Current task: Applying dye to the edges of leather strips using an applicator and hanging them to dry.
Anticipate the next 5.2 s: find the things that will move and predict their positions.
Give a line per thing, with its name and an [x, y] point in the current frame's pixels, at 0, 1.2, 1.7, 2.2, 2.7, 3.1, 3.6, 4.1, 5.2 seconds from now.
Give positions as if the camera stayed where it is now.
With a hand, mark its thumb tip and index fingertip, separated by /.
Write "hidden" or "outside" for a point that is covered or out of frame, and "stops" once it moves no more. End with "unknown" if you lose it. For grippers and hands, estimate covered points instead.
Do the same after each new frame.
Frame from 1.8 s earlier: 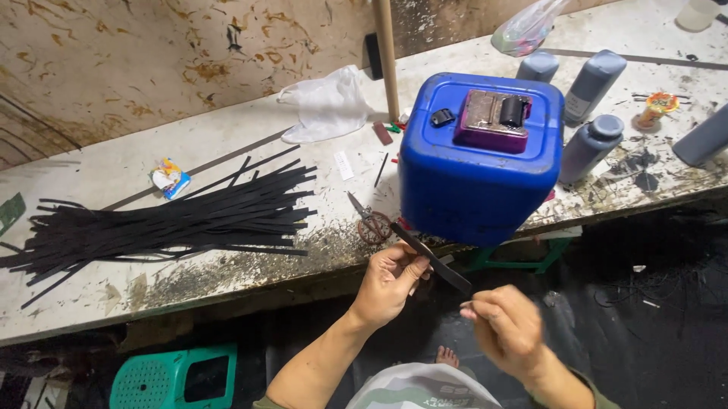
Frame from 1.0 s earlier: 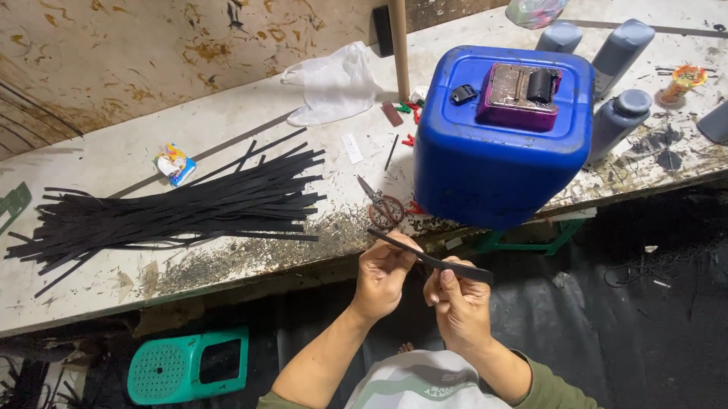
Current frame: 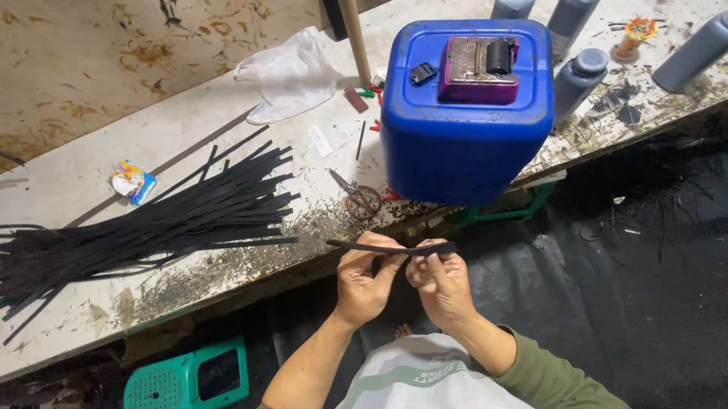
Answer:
black leather strip: [396, 251] [381, 267] [369, 272] [352, 306] [362, 336] [404, 369] [427, 390] [427, 397] [414, 408]
left hand: [403, 252]/[404, 249] [362, 270]/[364, 265] [381, 279]/[382, 278] [338, 321]/[341, 310] [374, 346]/[378, 348] [402, 385]/[398, 374] [428, 407]/[429, 408] outside outside
right hand: [428, 252]/[427, 256] [441, 269]/[438, 266] [436, 274]/[434, 268] [425, 301]/[422, 292] [449, 306]/[444, 304] [461, 343]/[460, 342] [492, 345]/[491, 346] [470, 367]/[475, 374] [431, 393]/[435, 393]

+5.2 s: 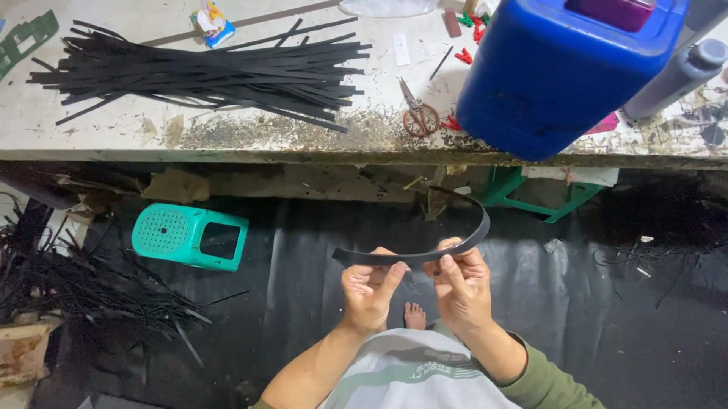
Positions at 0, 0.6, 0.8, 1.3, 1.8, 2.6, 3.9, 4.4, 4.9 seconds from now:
black leather strip: [423, 257] [397, 260] [398, 261] [389, 259] [391, 260] [407, 250] [407, 237] [390, 237] [372, 235]
left hand: [406, 267]/[408, 269] [379, 281]/[378, 269] [389, 271]/[391, 271] [356, 274]/[357, 266] [360, 271]/[363, 272] [376, 261]/[382, 265] [348, 260]/[353, 259] [345, 257]/[350, 258] [322, 255]/[328, 258]
right hand: [441, 254]/[445, 255] [434, 257]/[434, 250] [421, 262]/[421, 257] [444, 250]/[446, 247] [449, 248]/[448, 245] [426, 248]/[426, 242] [464, 226]/[465, 231] [456, 225]/[461, 231] [446, 220]/[450, 230]

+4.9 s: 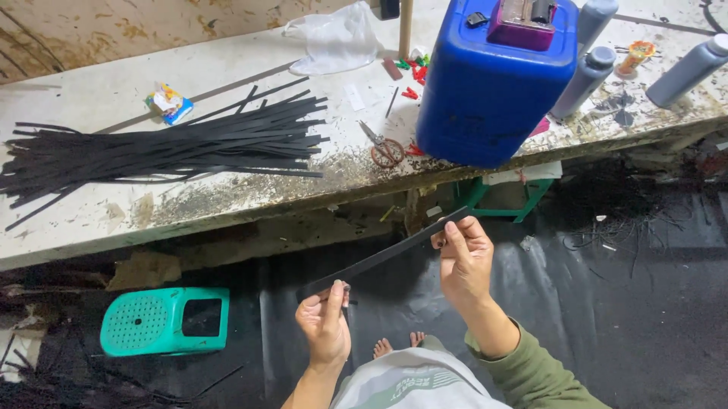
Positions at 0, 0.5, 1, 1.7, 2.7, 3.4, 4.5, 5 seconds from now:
black leather strip: [384, 254] [358, 240] [321, 249] [335, 211] [230, 217] outside outside outside
left hand: [339, 286]/[345, 288] [342, 280]/[349, 280] [342, 295]/[332, 306] [352, 273]/[345, 279] [258, 260]/[264, 272] outside outside outside
right hand: [449, 224]/[455, 232] [390, 198]/[398, 202] [311, 197]/[318, 198] [336, 147]/[343, 148] [347, 106]/[362, 112] [135, 103]/[146, 109] outside outside

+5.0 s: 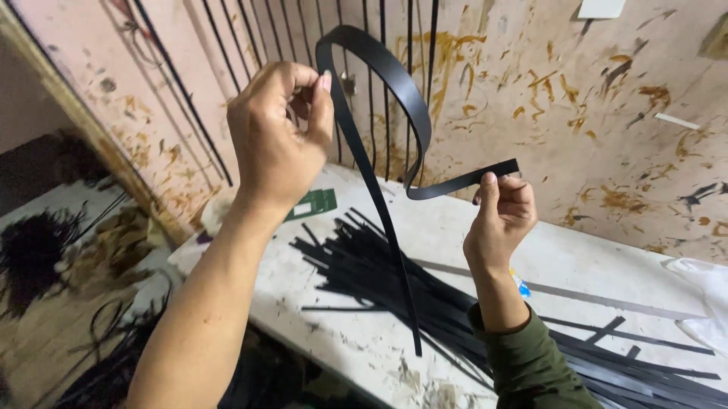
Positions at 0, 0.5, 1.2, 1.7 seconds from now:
black leather strip: [370, 51] outside outside outside
left hand: [319, 81]/[316, 101] outside outside outside
right hand: [491, 177]/[496, 188] [459, 48]/[463, 58] outside outside

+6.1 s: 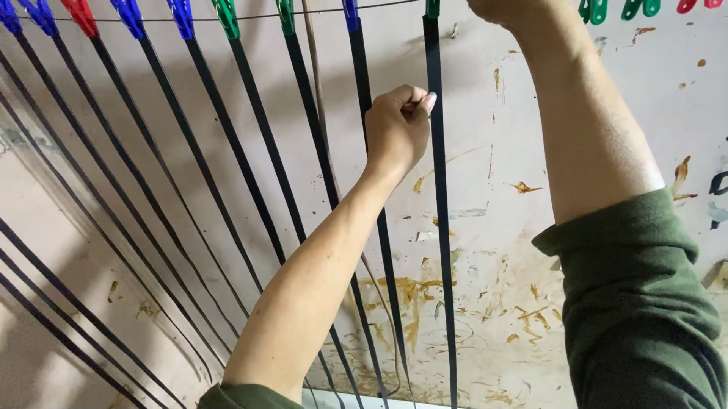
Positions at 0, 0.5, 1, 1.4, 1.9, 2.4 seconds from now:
black leather strip: [441, 193] [443, 192] [440, 193] [436, 198] [435, 204] [436, 238]
left hand: [426, 99]/[429, 107] [429, 94]/[433, 101] [424, 90]/[428, 94] [427, 110]/[418, 103] [424, 128]/[414, 122] [425, 205]/[417, 233]

